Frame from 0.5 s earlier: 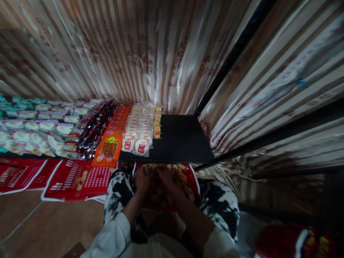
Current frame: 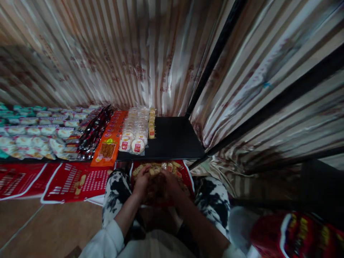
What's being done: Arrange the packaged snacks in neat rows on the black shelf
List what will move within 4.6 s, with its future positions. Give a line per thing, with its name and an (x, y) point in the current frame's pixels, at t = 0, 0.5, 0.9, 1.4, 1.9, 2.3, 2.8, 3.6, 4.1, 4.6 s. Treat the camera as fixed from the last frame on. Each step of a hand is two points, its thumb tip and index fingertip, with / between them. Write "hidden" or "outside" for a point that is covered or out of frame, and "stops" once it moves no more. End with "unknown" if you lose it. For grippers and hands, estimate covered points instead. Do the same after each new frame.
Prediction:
small yellow snack packet with red label: (155, 171) (157, 168) (157, 160) (156, 141) (153, 135) stops
left hand: (150, 174)/(151, 165) (157, 167)/(155, 162) (157, 157)/(155, 154) (156, 150)/(156, 145) (156, 146)/(153, 139) stops

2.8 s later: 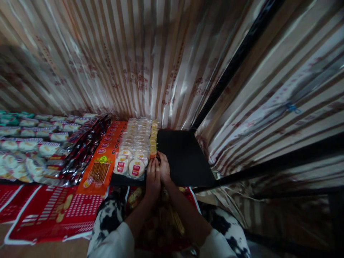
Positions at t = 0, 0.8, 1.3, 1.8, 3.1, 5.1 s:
left hand: (157, 169)/(156, 160) (157, 168)/(155, 159) (158, 168)/(155, 160) (159, 168)/(154, 159) (148, 217)/(151, 209) (156, 208)/(152, 206)
right hand: (157, 159)/(156, 152) (160, 140)/(156, 137) (161, 134)/(155, 131) (161, 125)/(154, 124) (169, 210)/(165, 205) (168, 202)/(164, 195)

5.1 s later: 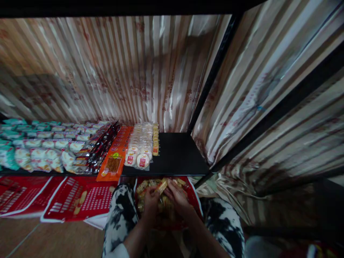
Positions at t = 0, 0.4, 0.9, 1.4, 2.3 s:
small yellow snack packet with red label: (162, 187) (162, 180) (162, 180) (161, 163) (157, 152)
left hand: (160, 189)/(157, 189) (159, 184)/(158, 183) (155, 178)/(160, 173) (154, 169)/(157, 163) (158, 163)/(158, 158)
right hand: (169, 182)/(166, 180) (164, 180)/(165, 171) (168, 177)/(169, 175) (161, 165)/(161, 162) (158, 155)/(159, 150)

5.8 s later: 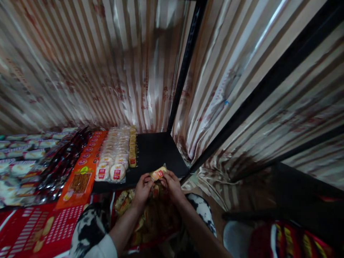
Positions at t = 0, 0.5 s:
left hand: (155, 179)/(150, 175) (149, 169)/(151, 163)
right hand: (162, 172)/(163, 173) (158, 170)/(158, 162)

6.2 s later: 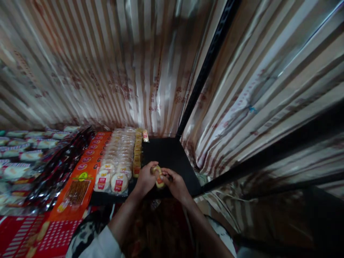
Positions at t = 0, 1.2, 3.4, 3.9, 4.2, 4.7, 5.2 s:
small yellow snack packet with red label: (158, 176) hidden (145, 136) stops
small yellow snack packet with red label: hidden hidden hidden hidden (158, 224) (158, 194) (161, 175)

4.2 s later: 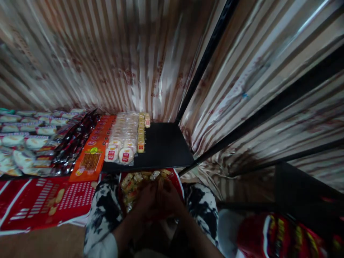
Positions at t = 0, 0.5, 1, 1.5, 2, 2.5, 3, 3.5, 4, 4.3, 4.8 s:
small yellow snack packet with red label: (160, 186) (160, 164) (163, 150) (152, 127) (149, 124) (148, 123) (148, 123) (148, 126) stops
left hand: (154, 188)/(158, 187) (159, 165)/(158, 162) (160, 146)/(164, 139) (157, 134)/(154, 130) (152, 128)/(150, 126) (151, 127)/(149, 125) (151, 129)/(149, 126) (153, 131)/(152, 128) (152, 185)/(155, 180) (149, 201)/(154, 194) (151, 197)/(152, 187)

